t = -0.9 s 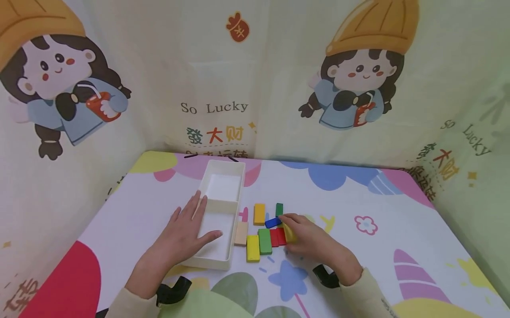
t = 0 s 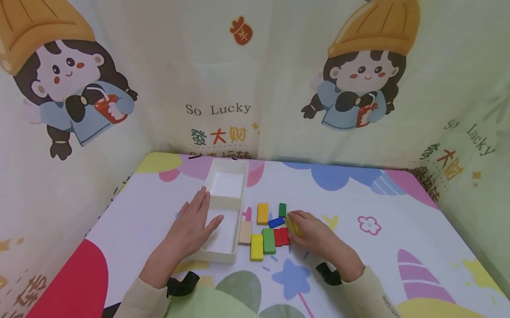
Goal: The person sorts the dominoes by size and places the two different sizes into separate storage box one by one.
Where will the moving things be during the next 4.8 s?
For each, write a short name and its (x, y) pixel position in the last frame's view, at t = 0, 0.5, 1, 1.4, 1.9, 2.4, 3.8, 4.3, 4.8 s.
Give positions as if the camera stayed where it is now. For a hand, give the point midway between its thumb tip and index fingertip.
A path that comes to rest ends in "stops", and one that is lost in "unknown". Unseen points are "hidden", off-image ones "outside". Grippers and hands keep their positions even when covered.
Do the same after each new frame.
pale yellow domino: (293, 226) (294, 223) (294, 221) (289, 215) (269, 206) (244, 206) (216, 232) (218, 241) (219, 246)
left hand: (213, 208) (213, 208) (212, 212) (204, 207) (202, 207) stops
right hand: (288, 231) (291, 227) (292, 225) (287, 220) (265, 210) (242, 207) (213, 239) (213, 247) (212, 252)

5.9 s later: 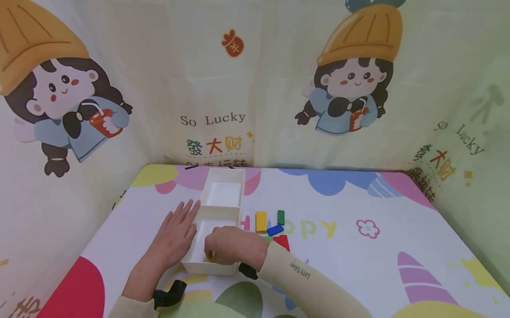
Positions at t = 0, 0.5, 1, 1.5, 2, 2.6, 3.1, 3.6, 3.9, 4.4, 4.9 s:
orange-yellow domino: (261, 222) (261, 222) (261, 222) (261, 222) (261, 222) (261, 223) (260, 221) (260, 222) (261, 221) (261, 214) (249, 207)
right hand: (209, 267) (209, 257) (226, 234) (264, 222) (254, 229) (253, 230) (258, 226) (259, 227) (258, 225) (257, 218) (245, 212)

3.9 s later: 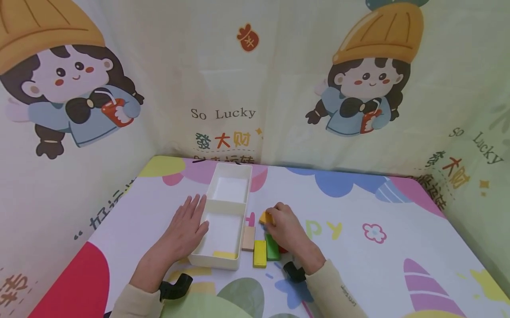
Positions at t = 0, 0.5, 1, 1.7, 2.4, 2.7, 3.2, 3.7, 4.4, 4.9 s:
orange-yellow domino: (267, 218) (268, 212) (257, 204) (223, 221) (221, 236) (221, 238) (222, 248) (226, 249) stops
right hand: (263, 223) (263, 216) (252, 209) (221, 224) (218, 238) (218, 240) (218, 251) (221, 247) (251, 225) (268, 228)

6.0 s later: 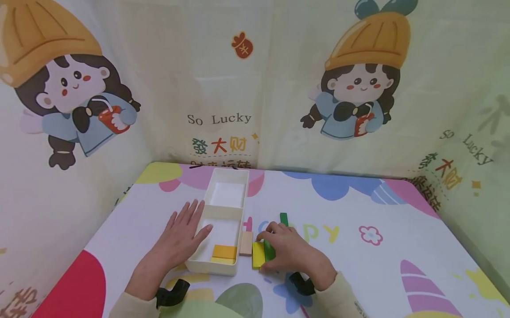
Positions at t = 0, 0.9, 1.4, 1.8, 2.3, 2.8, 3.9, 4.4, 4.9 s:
bright yellow domino: (258, 254) (258, 230) (259, 231) (260, 230) (261, 217) (253, 210) (220, 227) (217, 234) (215, 241)
right hand: (257, 259) (254, 237) (257, 234) (259, 233) (259, 222) (249, 215) (216, 230) (213, 237) (211, 243)

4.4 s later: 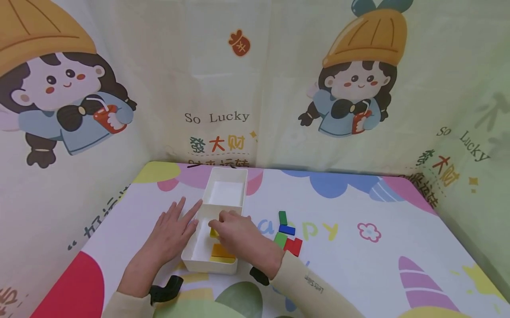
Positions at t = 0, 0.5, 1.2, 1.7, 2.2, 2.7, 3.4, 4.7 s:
bright yellow domino: (215, 233) (213, 240) (216, 243) (218, 241) (225, 238) stops
large green domino: (280, 241) (280, 241) (280, 241) (280, 241) (280, 241) (280, 241) (282, 244) (266, 232)
right hand: (212, 236) (209, 242) (213, 249) (215, 244) (228, 227) (259, 220) (272, 241) (259, 238)

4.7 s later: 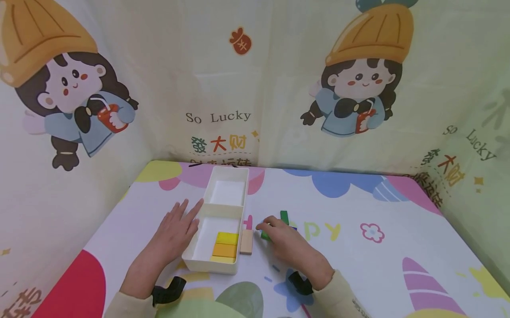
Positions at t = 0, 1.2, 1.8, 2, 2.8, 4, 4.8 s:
large green domino: (267, 234) (266, 234) (266, 233) (265, 233) (261, 222) (225, 215) (219, 228)
right hand: (261, 239) (263, 237) (262, 237) (262, 236) (258, 226) (224, 217) (216, 231)

